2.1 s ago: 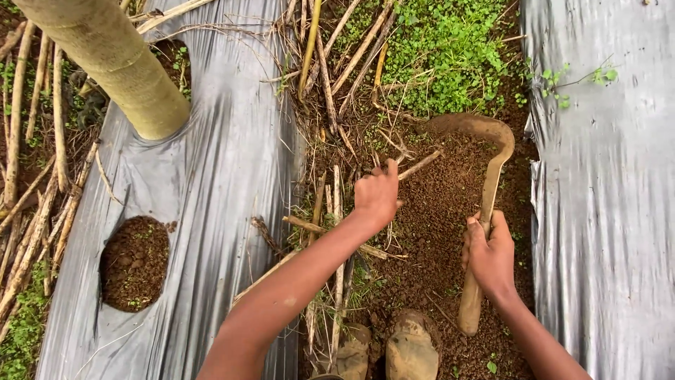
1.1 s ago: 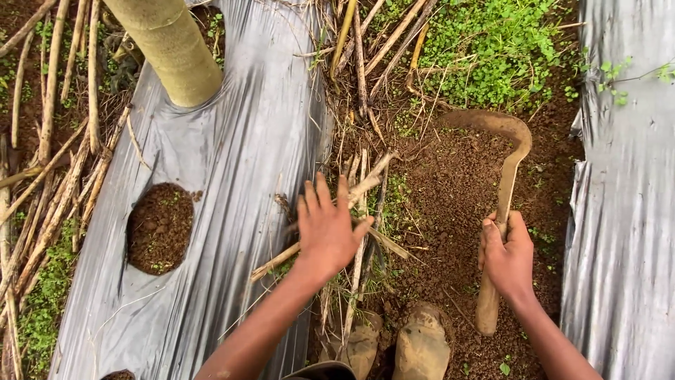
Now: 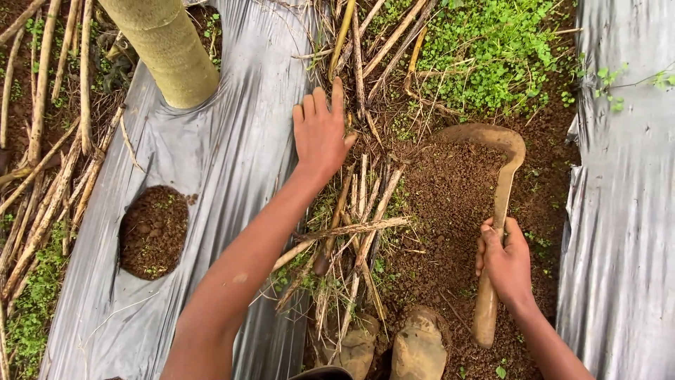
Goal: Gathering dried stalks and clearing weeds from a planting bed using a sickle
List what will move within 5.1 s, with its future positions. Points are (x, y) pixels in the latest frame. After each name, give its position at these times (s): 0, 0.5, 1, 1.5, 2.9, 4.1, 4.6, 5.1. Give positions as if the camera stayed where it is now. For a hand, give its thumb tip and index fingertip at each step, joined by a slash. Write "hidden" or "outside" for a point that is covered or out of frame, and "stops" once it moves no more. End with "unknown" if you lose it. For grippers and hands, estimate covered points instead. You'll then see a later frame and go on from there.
sickle with wooden handle: (502, 203) (517, 190) (485, 137) (458, 112) (437, 160) (491, 160) (492, 176) (481, 203)
thin dry twig: (314, 55) (319, 49) (315, 53) (312, 57) (363, 147) hidden hidden hidden
left hand: (352, 133)/(336, 82) (296, 71)/(305, 67) (302, 27)/(310, 23) (301, 71)/(295, 68) (361, 164)/(349, 183) (332, 279)/(301, 251) (361, 229)/(347, 181) (361, 236)/(330, 191)
right hand: (489, 229)/(484, 226) (497, 227)/(496, 230) (472, 175)/(469, 177) (452, 142)/(446, 138) (436, 190)/(434, 193) (478, 192)/(476, 195) (480, 199)/(473, 199) (472, 219)/(463, 218)

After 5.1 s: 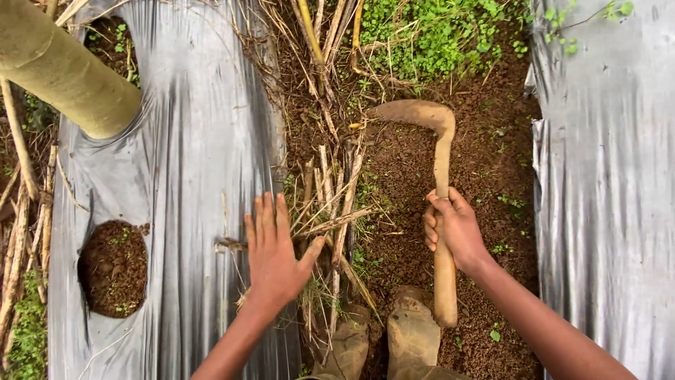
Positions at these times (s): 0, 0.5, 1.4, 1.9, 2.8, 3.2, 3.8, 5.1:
sickle with wooden handle: (442, 179) (431, 220) (420, 243) (430, 265) (425, 276) (410, 303) hidden hidden
bundle of dried stalks and weeds: (329, 222) (331, 219) (343, 211) (355, 215) (358, 218) (325, 229) (243, 243) hidden
pale dried stalk: (332, 224) (346, 217) (352, 207) hidden hidden hidden hidden hidden
left hand: (322, 237)/(282, 196) (359, 251)/(303, 210) (379, 232)/(307, 201) (386, 229)/(331, 221) (385, 225)/(331, 223) (358, 220)/(293, 233) (360, 295)/(131, 245) unknown
right hand: (434, 198)/(426, 198) (431, 240)/(422, 245) (421, 267)/(417, 255) (435, 296)/(441, 279) (425, 318)/(434, 285) (409, 374)/(418, 313) unknown

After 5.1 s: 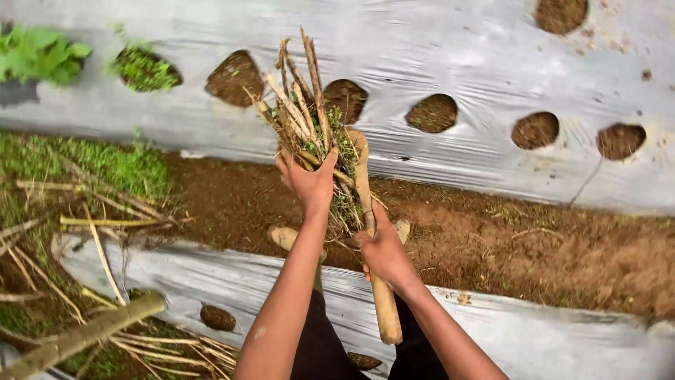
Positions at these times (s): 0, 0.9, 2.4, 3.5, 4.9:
sickle with wooden handle: (366, 206) outside outside outside outside
bundle of dried stalks and weeds: (311, 137) outside outside outside outside
left hand: (336, 152)/(287, 149) outside outside outside outside
right hand: (358, 236)/(370, 202) outside outside outside outside

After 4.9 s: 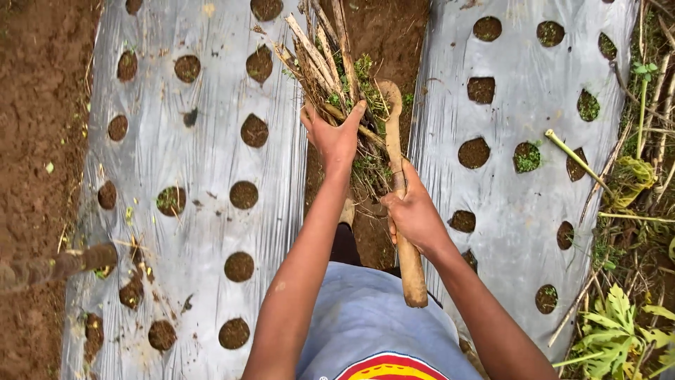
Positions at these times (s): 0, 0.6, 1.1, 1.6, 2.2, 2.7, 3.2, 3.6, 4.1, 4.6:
sickle with wooden handle: (397, 169) outside outside outside outside outside outside outside outside outside
bundle of dried stalks and weeds: (337, 95) outside outside outside outside outside outside stops
left hand: (365, 103)/(309, 102) outside outside outside outside outside outside outside outside outside
right hand: (383, 205)/(402, 163) outside outside outside outside outside outside outside outside outside

